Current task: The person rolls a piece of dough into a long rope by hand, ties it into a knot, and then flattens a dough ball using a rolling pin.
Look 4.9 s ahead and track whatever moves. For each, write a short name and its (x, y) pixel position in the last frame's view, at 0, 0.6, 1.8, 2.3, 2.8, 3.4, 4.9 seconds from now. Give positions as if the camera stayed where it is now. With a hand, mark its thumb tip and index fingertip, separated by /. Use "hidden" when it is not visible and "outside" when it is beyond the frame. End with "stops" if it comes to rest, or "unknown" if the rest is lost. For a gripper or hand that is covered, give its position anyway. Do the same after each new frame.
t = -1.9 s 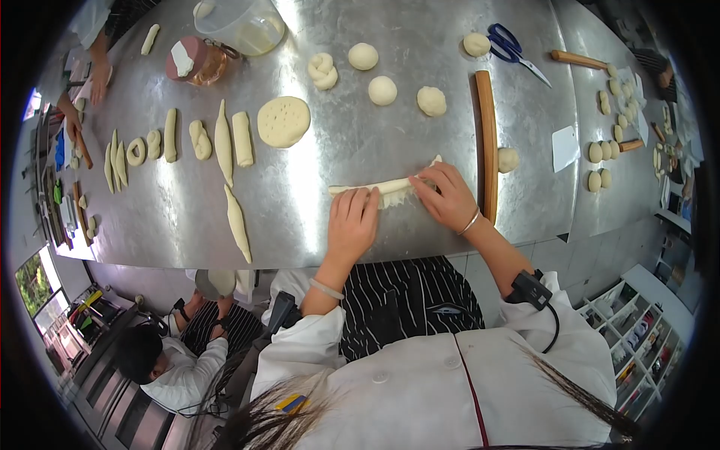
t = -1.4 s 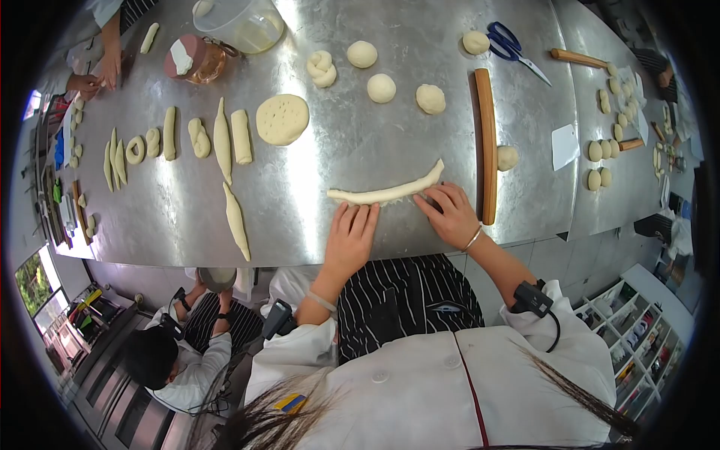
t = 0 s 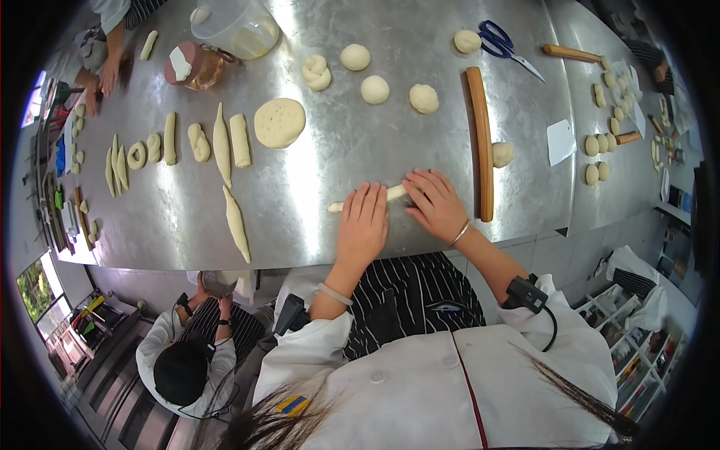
pale dough rope: (390, 195) (391, 203) (382, 171) (400, 200) (383, 201) (384, 188) (376, 185)
left hand: (383, 214)/(383, 188) (381, 219)/(377, 192) (351, 187)/(353, 163) (386, 233)/(384, 202) (357, 229)/(357, 195) (346, 203)/(329, 164) (367, 168)/(356, 136)
right hand: (410, 209)/(405, 184) (415, 212)/(409, 189) (420, 172)/(411, 160) (387, 233)/(392, 200) (396, 237)/(407, 200) (422, 187)/(442, 153) (383, 156)/(389, 133)

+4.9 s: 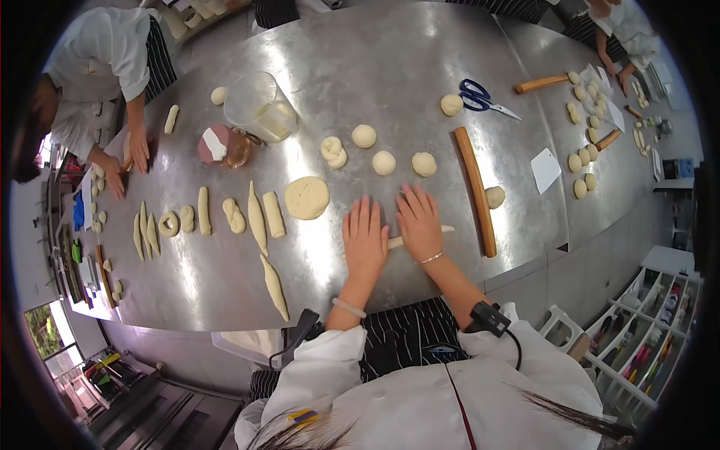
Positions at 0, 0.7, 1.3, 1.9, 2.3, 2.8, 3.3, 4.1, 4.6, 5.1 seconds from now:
pale dough rope: (396, 242) (395, 244) (394, 241) (397, 264) (397, 249) (392, 239) (393, 241) (402, 238) (400, 244) (438, 247)
left hand: (387, 228)/(375, 203) (386, 259)/(373, 232) (354, 277)/(332, 253) (394, 267)/(387, 241) (380, 260)/(370, 232) (359, 233)/(353, 208) (381, 233)/(367, 203) (367, 256)/(370, 235) (365, 267)/(373, 250) (424, 272)/(430, 230)
right hand: (399, 217)/(400, 198) (405, 255)/(414, 225) (441, 248)/(452, 226) (398, 272)/(404, 245) (411, 266)/(418, 238) (399, 221)/(401, 205) (393, 222)/(403, 196) (433, 239)/(433, 226) (427, 244)/(424, 238) (491, 264)/(499, 251)

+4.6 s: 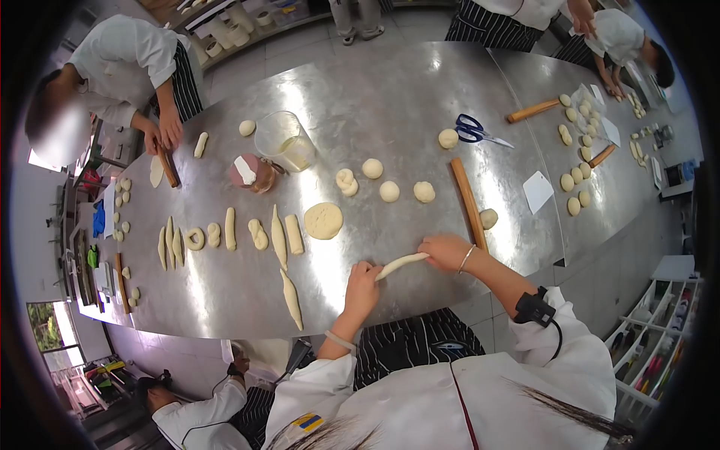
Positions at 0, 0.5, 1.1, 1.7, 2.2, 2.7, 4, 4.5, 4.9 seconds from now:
pale dough rope: (404, 260) (422, 243) (572, 268) (612, 232) (625, 254) (638, 272) (670, 116) (685, 145) (675, 126)
left hand: (373, 280)/(381, 265) (418, 272)/(422, 238) (496, 293)/(520, 230) (545, 297)/(560, 213) (553, 324)/(572, 245) (555, 376)/(602, 202) unknown
right hand: (428, 260)/(425, 255) (448, 241)/(453, 233) (679, 311)/(661, 268) unknown

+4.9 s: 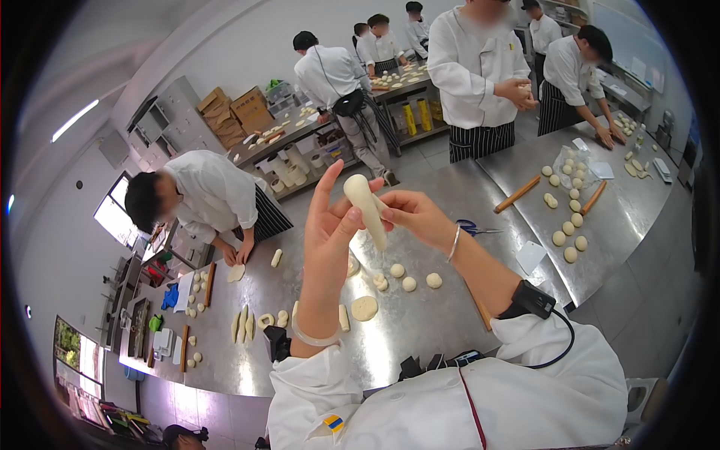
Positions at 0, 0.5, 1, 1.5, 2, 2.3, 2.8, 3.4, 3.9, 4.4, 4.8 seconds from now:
pale dough rope: (360, 193) (358, 193) (354, 196) (340, 209) (330, 218) (330, 217) (332, 208) (358, 205) (370, 210) (360, 217) (357, 232)
left hand: (359, 208)/(341, 163) (358, 202)/(340, 163) (359, 208)/(339, 170) (341, 223)/(325, 186) (333, 229)/(315, 194) (332, 229)/(315, 194) (334, 222)/(317, 187) (359, 215)/(335, 180) (372, 223)/(344, 183) (358, 236)/(324, 183) (349, 253)/(325, 186)

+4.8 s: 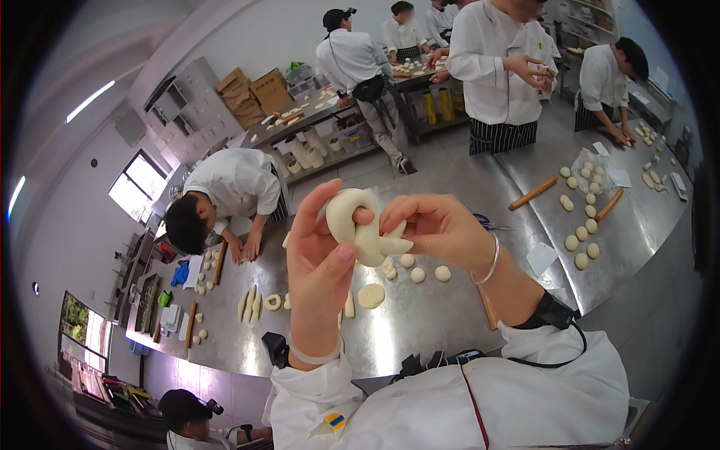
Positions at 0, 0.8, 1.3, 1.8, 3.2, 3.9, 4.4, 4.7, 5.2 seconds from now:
pale dough rope: (360, 227) (358, 236) (363, 236) (382, 248) (378, 264) (395, 259) (394, 261) (373, 259) (353, 250)
left hand: (348, 250)/(329, 178) (366, 261)/(349, 197) (372, 256)/(351, 193) (383, 262)/(358, 198) (381, 276)/(371, 245) (392, 282)/(382, 247) (396, 281)/(382, 245) (372, 265)/(358, 238) (347, 256)/(326, 236)
right hand: (401, 248)/(388, 220) (396, 245)/(389, 229) (387, 250)/(386, 222) (393, 276)/(378, 225) (380, 270)/(387, 243) (390, 258)/(391, 226) (386, 266)/(392, 235) (379, 268)/(373, 231) (358, 288)/(378, 255)

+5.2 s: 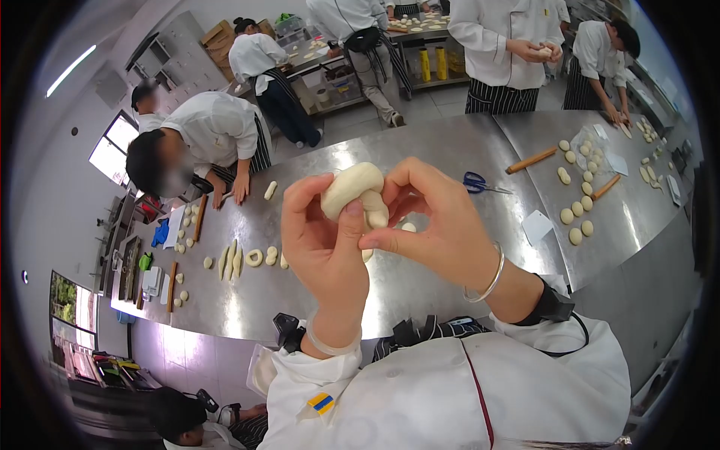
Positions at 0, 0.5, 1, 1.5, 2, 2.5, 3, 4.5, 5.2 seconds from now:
pale dough rope: (356, 193) (352, 186) (353, 184) (353, 192) (353, 196) (374, 195) (369, 206) (380, 259) (432, 267)
left hand: (347, 201)/(321, 176) (345, 189)/(318, 157) (344, 186)/(323, 161) (340, 190)/(320, 165) (342, 190)/(324, 165) (350, 191)/(359, 167) (362, 195)/(354, 172) (358, 245)/(378, 236) (427, 256)/(431, 258)
right hand: (362, 244)/(386, 202) (371, 210)/(380, 189) (379, 212)/(381, 186) (387, 217)/(385, 199) (389, 226)/(378, 203) (389, 217)/(387, 197) (386, 219)/(382, 202) (528, 379)/(551, 363) (499, 277)/(508, 278)

